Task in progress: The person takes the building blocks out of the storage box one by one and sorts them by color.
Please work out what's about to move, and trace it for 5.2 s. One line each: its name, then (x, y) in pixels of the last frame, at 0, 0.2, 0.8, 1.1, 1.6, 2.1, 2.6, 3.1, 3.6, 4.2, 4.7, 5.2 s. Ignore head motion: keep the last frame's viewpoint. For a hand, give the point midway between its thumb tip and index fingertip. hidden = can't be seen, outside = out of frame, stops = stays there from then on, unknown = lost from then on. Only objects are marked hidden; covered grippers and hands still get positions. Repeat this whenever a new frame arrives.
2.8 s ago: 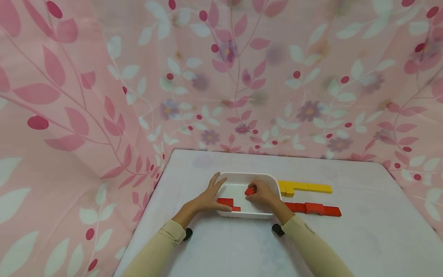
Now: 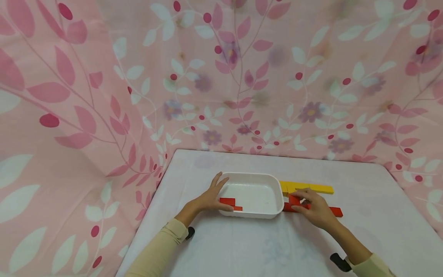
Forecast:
small red cube block: (294, 200) (294, 205) (286, 215) stops
right hand: (290, 202) (289, 208) (284, 217) (283, 219) (282, 221) (282, 220) (283, 220) (283, 220) (285, 216) (280, 201) (260, 196) (244, 195)

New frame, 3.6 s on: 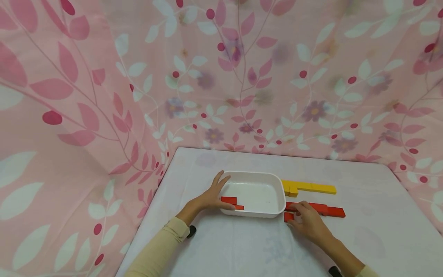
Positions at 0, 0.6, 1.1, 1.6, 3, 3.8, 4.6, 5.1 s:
right hand: (287, 216) (283, 201) (262, 196) (246, 195) (229, 201) stops

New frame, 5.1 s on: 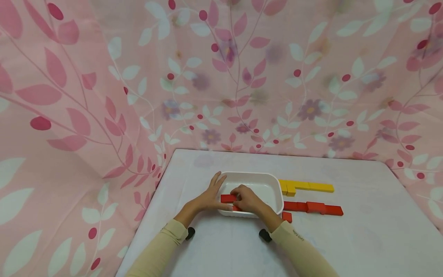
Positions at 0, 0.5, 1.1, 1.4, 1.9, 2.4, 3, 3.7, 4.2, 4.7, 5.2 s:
red rectangular block: (228, 199) (228, 198) (230, 198) (230, 199) (230, 199) (230, 194) (238, 193) (246, 196) (256, 196) (267, 196) (292, 197)
right hand: (230, 201) (229, 202) (230, 201) (231, 202) (231, 203) (232, 198) (239, 195) (247, 198) (257, 198) (270, 199) (294, 199)

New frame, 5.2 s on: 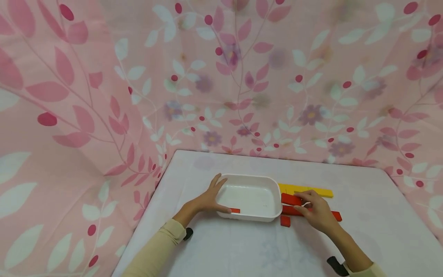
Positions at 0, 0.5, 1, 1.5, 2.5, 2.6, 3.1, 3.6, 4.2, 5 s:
red rectangular block: (291, 200) (301, 211) (303, 217) (300, 223) stops
right hand: (293, 202) (302, 213) (305, 221) (302, 227) (300, 225) (300, 222) (284, 210) (262, 203) (238, 201) (231, 207)

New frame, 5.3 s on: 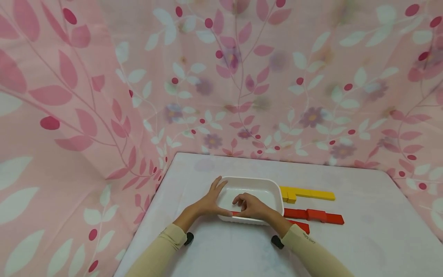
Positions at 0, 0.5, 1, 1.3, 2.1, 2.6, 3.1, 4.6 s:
red rectangular block: (235, 213) (234, 210) (234, 211) (236, 207) (242, 195) (260, 200) (291, 216) (320, 234)
right hand: (232, 211) (233, 211) (234, 213) (236, 211) (241, 198) (260, 203) (290, 219) (321, 238)

